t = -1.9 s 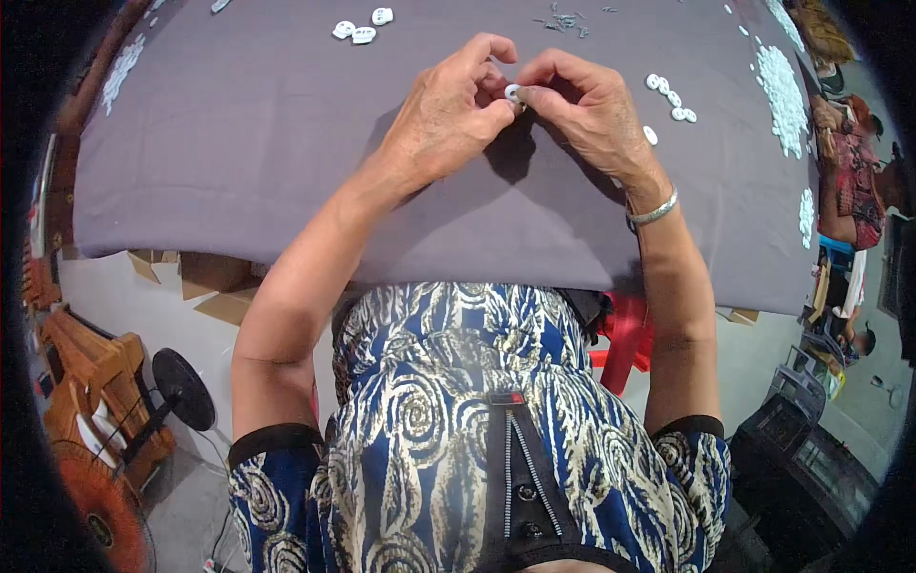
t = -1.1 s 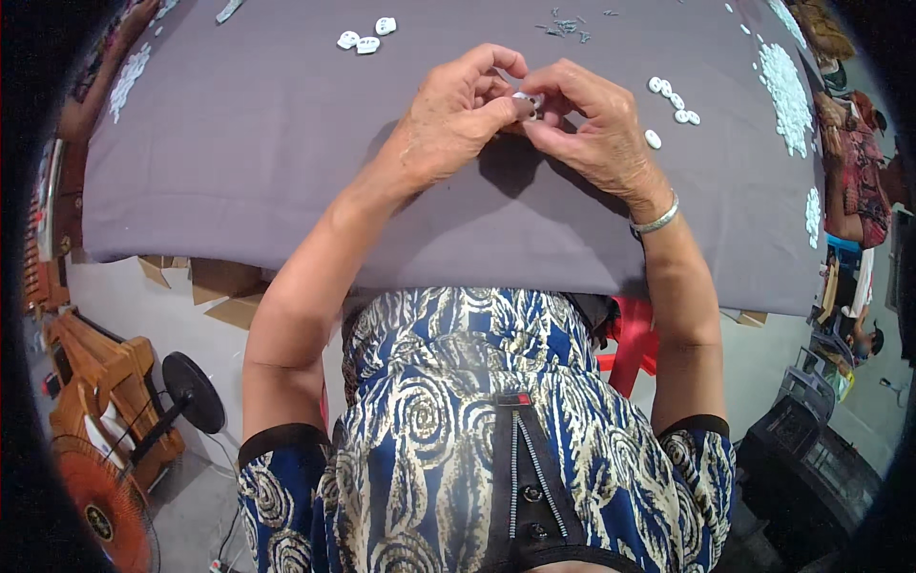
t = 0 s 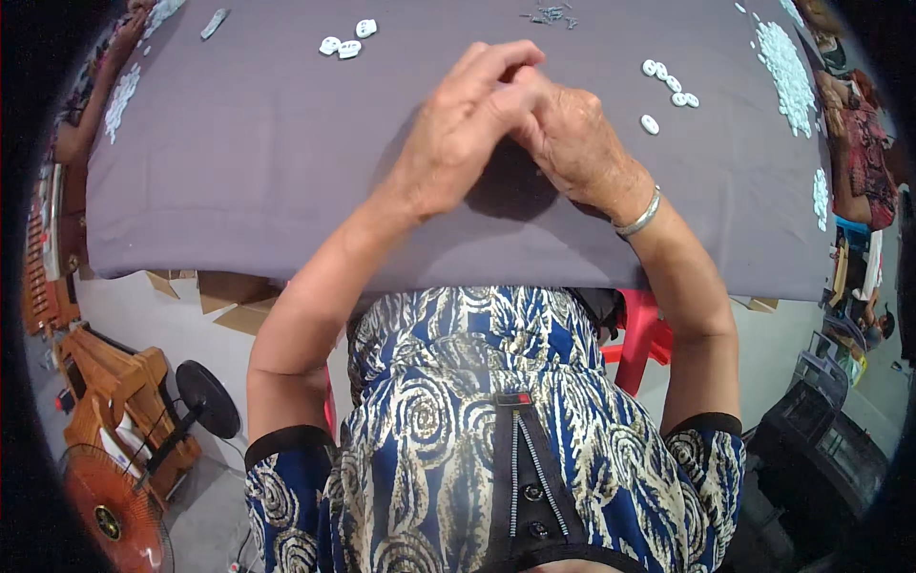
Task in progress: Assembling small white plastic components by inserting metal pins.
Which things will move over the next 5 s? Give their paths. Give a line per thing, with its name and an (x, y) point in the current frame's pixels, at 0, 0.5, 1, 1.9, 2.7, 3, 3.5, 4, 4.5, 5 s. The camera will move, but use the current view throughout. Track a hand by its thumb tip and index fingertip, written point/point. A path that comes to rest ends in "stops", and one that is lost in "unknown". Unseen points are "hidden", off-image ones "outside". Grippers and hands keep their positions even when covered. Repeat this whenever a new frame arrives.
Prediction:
white rounded plastic component: hidden hidden hidden (371, 24) (371, 48) (371, 58) stops
white oval two-hole plastic piece: (650, 125) (650, 125) (650, 125) (650, 125) (652, 121) (595, 104) (502, 73) (512, 86) (508, 74) (512, 83)
left hand: (523, 91)/(532, 62) (491, 56)/(517, 87) (510, 73)/(501, 68) (386, 27)/(371, 18) (451, 45)/(445, 41) (499, 80)/(499, 61) (498, 76)/(499, 54) (504, 73)/(508, 53) (496, 77)/(498, 58) (469, 66)/(467, 58)
right hand: (491, 120)/(511, 104) (471, 135)/(470, 116) (484, 99)/(509, 91) (524, 91)/(532, 84) (650, 126)/(661, 118) (598, 114)/(609, 108) (515, 84)/(523, 83) (514, 96)/(503, 83) (513, 81)/(513, 84) (531, 71)/(552, 80)

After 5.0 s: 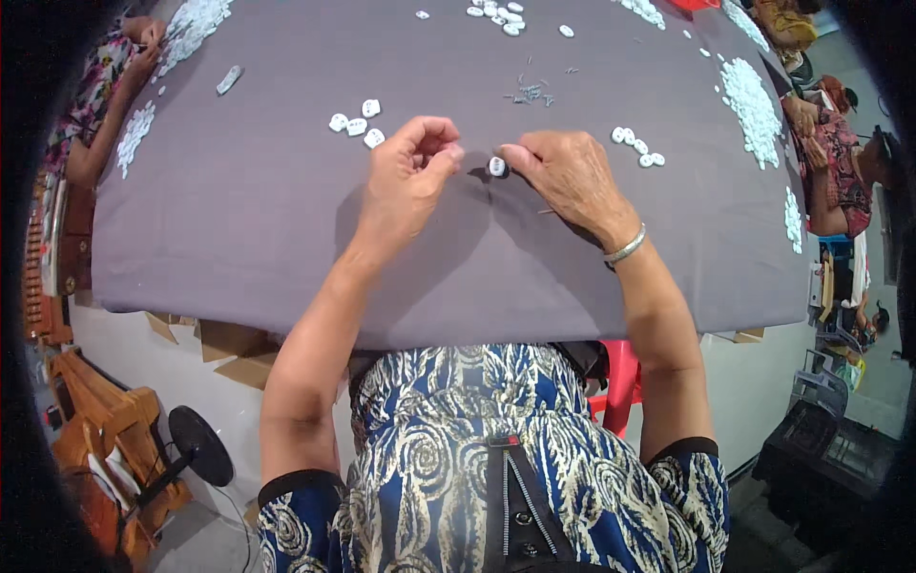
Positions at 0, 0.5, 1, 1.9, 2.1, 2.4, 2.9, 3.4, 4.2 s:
handful of white plastic pieces: hidden hidden hidden outside outside outside (457, 53) (441, 102) (473, 118)
left hand: (459, 151)/(457, 141) (452, 154)/(452, 145) (473, 182)/(470, 169) (478, 191)/(474, 172) (479, 191)/(475, 173) (478, 187)/(476, 172) (471, 177)/(469, 166) (461, 173)/(459, 158) (462, 175)/(459, 162)
right hand: (513, 151)/(532, 158) (596, 51)/(599, 50) (561, 43)/(571, 34) outside outside outside (435, 44)/(440, 30) (425, 93)/(430, 75) (476, 102)/(481, 86)

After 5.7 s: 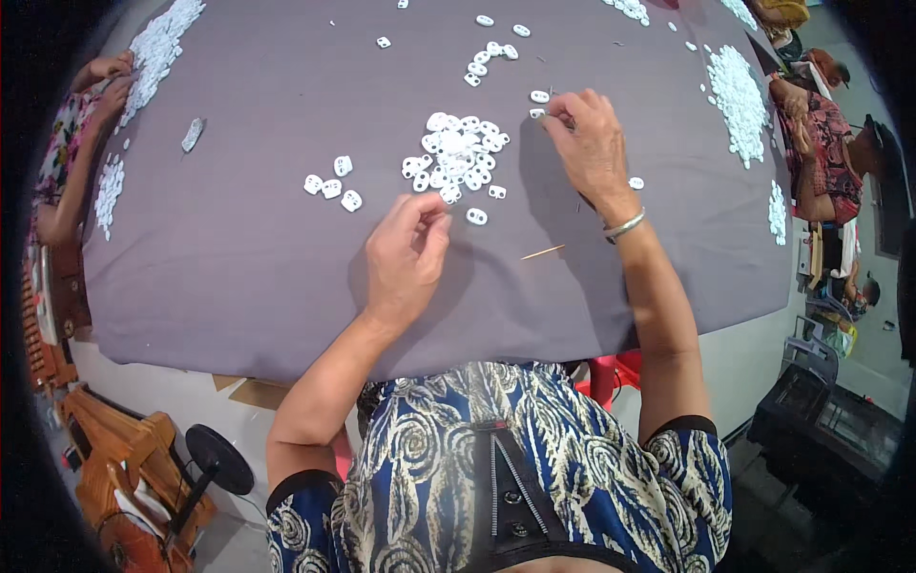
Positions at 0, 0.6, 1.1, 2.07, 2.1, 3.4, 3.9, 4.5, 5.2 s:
small white plastic insert: hidden hidden (470, 212) (465, 231) (465, 229) (469, 223) (461, 218) (471, 215) (467, 214)
small metal pin: hidden hidden hidden hidden hidden hidden (581, 195) (536, 198) (467, 205)
left hand: (445, 217)/(443, 208) (445, 214)/(441, 199) (470, 218)/(455, 184) (468, 225)/(458, 198) (466, 229)/(457, 200) (464, 228)/(452, 199) (456, 222)/(443, 189) (469, 219)/(457, 192) (461, 217)/(447, 192)
right hand: (550, 119)/(554, 113) (486, 188)/(497, 182) (485, 195)/(475, 203) (477, 234)/(466, 223) (474, 238)/(462, 226) (477, 229)/(477, 229) (583, 183)/(591, 188) (542, 189)/(545, 192) (473, 194)/(466, 195)

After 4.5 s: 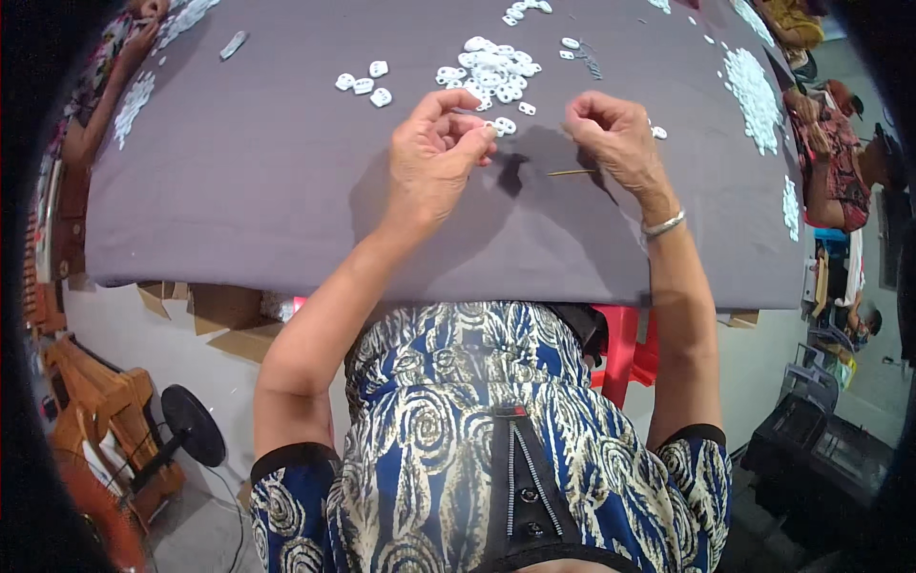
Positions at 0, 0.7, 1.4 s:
small metal pin: (558, 130) (490, 119) (490, 122)
right hand: (564, 120)/(567, 127) (497, 107)/(489, 110) (494, 112)/(487, 113)

